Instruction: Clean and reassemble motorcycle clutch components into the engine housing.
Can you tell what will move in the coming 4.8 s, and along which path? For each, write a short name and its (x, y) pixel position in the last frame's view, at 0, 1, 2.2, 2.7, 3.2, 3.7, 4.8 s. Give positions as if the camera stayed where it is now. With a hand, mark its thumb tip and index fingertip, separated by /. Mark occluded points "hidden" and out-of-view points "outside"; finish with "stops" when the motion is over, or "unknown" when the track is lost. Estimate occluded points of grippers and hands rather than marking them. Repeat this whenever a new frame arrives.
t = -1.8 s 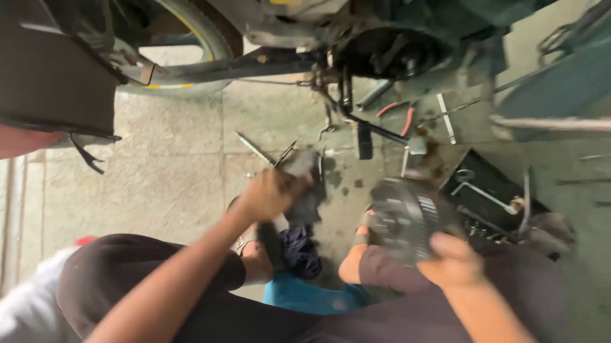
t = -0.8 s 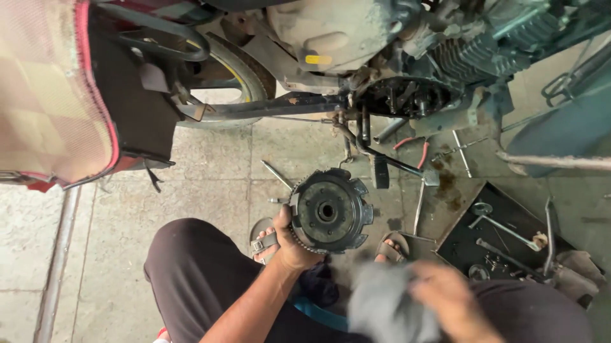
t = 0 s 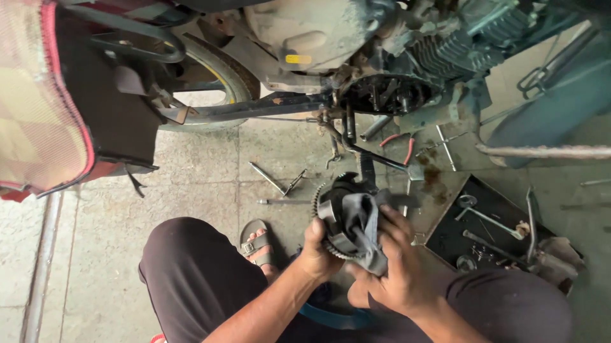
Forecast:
toothed metal clutch basket: (344, 219) (354, 225) (340, 196) (327, 202) (325, 210) (327, 235) (335, 247)
grey cleaning rag: (365, 229) (482, 197) (352, 190) (333, 286) (364, 236) (339, 209) (347, 234)
left hand: (310, 225)/(351, 207) (347, 227)/(352, 221) (328, 211)/(329, 200) (327, 212)/(323, 209) (324, 218)/(321, 210) (345, 247)/(337, 232) (348, 260)/(340, 233)
right hand: (358, 269)/(386, 228) (525, 179)/(515, 174) (348, 222)/(347, 204) (344, 249)/(349, 252) (354, 252)/(351, 231) (330, 248)/(326, 231) (350, 232)/(346, 211)

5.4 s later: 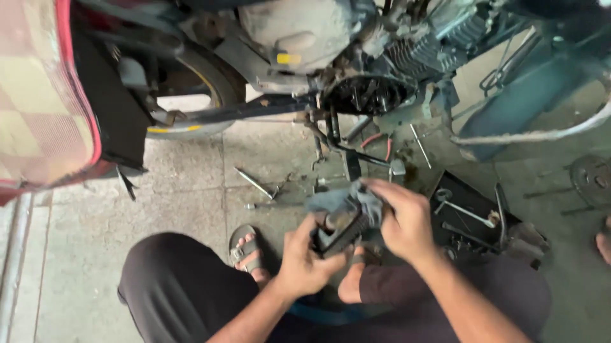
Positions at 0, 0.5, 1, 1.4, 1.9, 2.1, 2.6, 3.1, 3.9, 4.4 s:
toothed metal clutch basket: (340, 229) (325, 212) (322, 217) (315, 203) (338, 200) (314, 213) (315, 221) (304, 213) (306, 223) (311, 199)
grey cleaning rag: (349, 202) (401, 229) (350, 208) (362, 253) (354, 251) (338, 263) (339, 249) (370, 203) (319, 242) (322, 226)
left hand: (344, 249)/(332, 226) (329, 230)/(316, 205) (306, 208)/(303, 193) (296, 205)/(290, 188) (305, 218)/(327, 197) (286, 219)/(301, 201) (282, 229)/(318, 208) (277, 212)/(303, 194) (284, 233)/(295, 220) (303, 228)/(311, 221)
right hand: (378, 215)/(357, 202) (409, 209)/(399, 198) (355, 206)/(360, 193) (359, 237)/(356, 241) (357, 261)/(382, 222) (336, 285)/(355, 246) (362, 258)/(351, 234) (369, 219)/(361, 202) (332, 251)/(322, 231) (305, 246)/(305, 226)

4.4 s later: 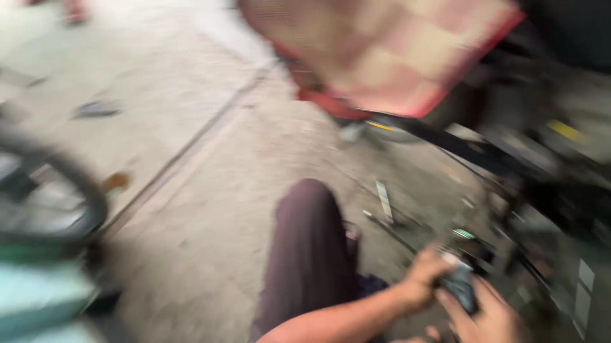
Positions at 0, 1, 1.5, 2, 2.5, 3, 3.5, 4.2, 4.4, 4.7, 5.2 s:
toothed metal clutch basket: (463, 255) (482, 291) (482, 299) (496, 322) (484, 319) (491, 311) (483, 297) (462, 276) (470, 281) (436, 233) (462, 265)
grey cleaning rag: (460, 286) (487, 338) outside outside (523, 294) outside (533, 316) (507, 285) (513, 285) outside (494, 276)
left hand: (436, 271)/(445, 271) (455, 279)/(479, 293) (461, 301)/(483, 283) outside/(497, 278) (475, 307)/(496, 306) (494, 333)/(492, 286) (477, 285)/(492, 280) (457, 260)/(472, 266) (459, 260)/(474, 264) (413, 220)/(441, 217) (450, 257)/(468, 239)
right hand: (430, 287)/(441, 271) (472, 319)/(492, 332) (480, 333)/(474, 321) (527, 339)/(511, 320) (533, 318)/(541, 297) (576, 340)/(586, 326) (525, 338)/(513, 317) (496, 322)/(485, 293) (502, 319)/(489, 298) outside/(559, 315) (480, 316)/(470, 284)

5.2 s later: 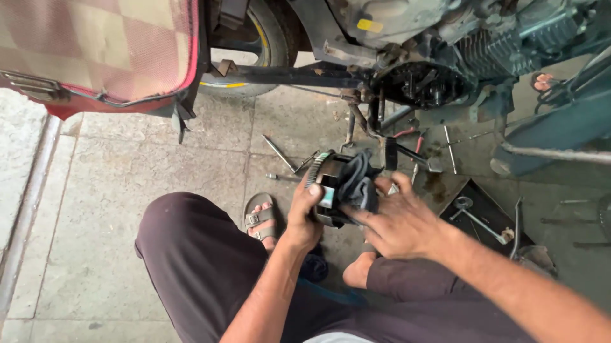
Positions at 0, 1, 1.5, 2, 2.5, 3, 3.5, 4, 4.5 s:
toothed metal clutch basket: (331, 189) (322, 184) (330, 191) (336, 201) (339, 200) (338, 191) (349, 200) (348, 210) (353, 218)
grey cleaning rag: (358, 183) (350, 166) (355, 194) (354, 196) (356, 194) (348, 211) (435, 176) (375, 178) (366, 174)
left hand: (315, 190)/(329, 162) (299, 177)/(324, 165) (319, 198)/(335, 168) (313, 188)/(345, 182) (317, 189)/(342, 185) (315, 193)/(340, 185) (310, 191)/(348, 180) (327, 215)/(350, 200) (323, 216)/(351, 202)
right hand: (363, 222)/(344, 201) (356, 191)/(359, 167) (347, 212)/(344, 207) (373, 221)/(349, 217) (360, 210)/(348, 195) (368, 221)/(361, 211) (461, 168)/(447, 159) (372, 190)/(375, 174) (377, 199)/(382, 168)

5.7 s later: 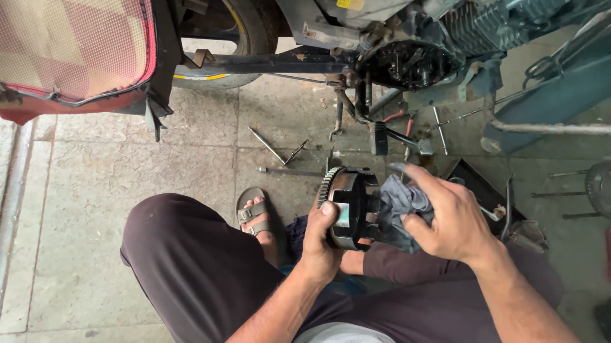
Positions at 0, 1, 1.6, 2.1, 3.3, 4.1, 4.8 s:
toothed metal clutch basket: (349, 208) (343, 206) (348, 208) (330, 194) (319, 180) (225, 195) (229, 176)
grey cleaning rag: (401, 208) (420, 194) (404, 203) (361, 196) (329, 205) (338, 179) (221, 139)
left hand: (329, 204)/(353, 185) (312, 210)/(343, 187) (322, 224)/(343, 180) (295, 191)/(332, 178) (296, 188)/(325, 185) (177, 221)/(208, 182) (163, 187)/(210, 160)
right hand: (408, 220)/(404, 165) (423, 207)/(415, 174) (400, 205)/(393, 197) (363, 243)/(354, 224) (320, 235)/(324, 207) (330, 178)/(331, 171) (306, 250)/(295, 234)

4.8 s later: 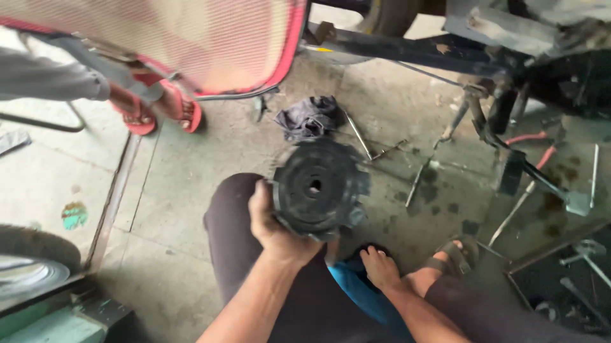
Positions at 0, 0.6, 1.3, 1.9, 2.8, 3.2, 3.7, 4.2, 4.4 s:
toothed metal clutch basket: (318, 189) (466, 228) (589, 135) (593, 107) (585, 89) (579, 88) (596, 82) (585, 75) (584, 74)
left hand: (250, 186)/(302, 165) (431, 188)/(475, 196) (583, 152)/(583, 112) (575, 105)/(587, 80) (563, 112)/(566, 76) (500, 136)/(495, 104) (561, 103)/(537, 90) (551, 81)/(536, 74) (564, 106)/(549, 90)
right hand: (365, 258)/(359, 238) (492, 230)/(514, 173) (575, 135)/outside (577, 108)/outside (577, 94)/(572, 101) (575, 89)/(566, 95) (579, 94)/(576, 92) (565, 82)/(563, 85) (576, 84)/(577, 84)

